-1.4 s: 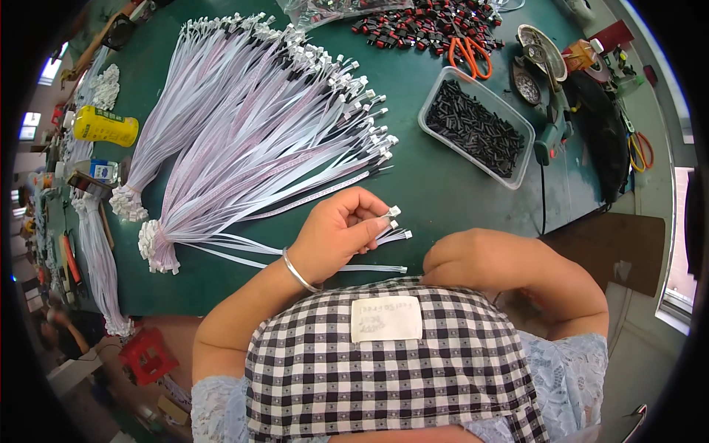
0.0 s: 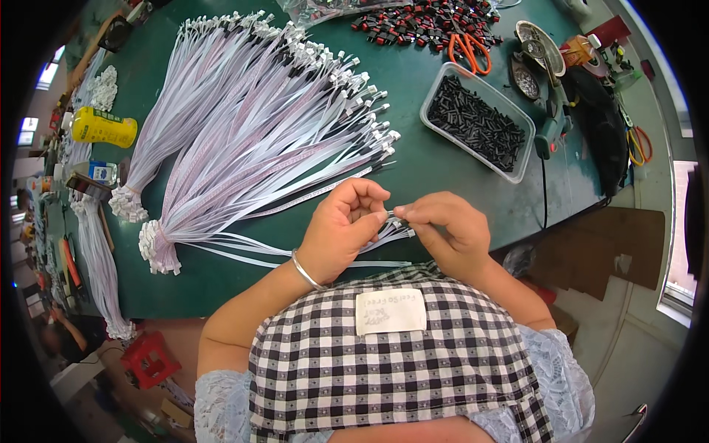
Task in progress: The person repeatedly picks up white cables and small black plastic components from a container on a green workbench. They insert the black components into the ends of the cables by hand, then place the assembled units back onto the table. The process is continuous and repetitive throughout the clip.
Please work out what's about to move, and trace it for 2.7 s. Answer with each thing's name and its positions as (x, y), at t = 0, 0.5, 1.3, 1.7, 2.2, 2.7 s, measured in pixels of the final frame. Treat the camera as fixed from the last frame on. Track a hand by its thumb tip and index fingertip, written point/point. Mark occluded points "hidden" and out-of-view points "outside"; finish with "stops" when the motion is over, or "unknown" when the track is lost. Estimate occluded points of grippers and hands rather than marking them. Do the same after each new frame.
right hand: (410, 221)/(406, 214) (408, 212)/(410, 207) (401, 214)/(404, 207) (404, 218)/(398, 211) (405, 202)/(404, 196) (401, 210)/(397, 201)

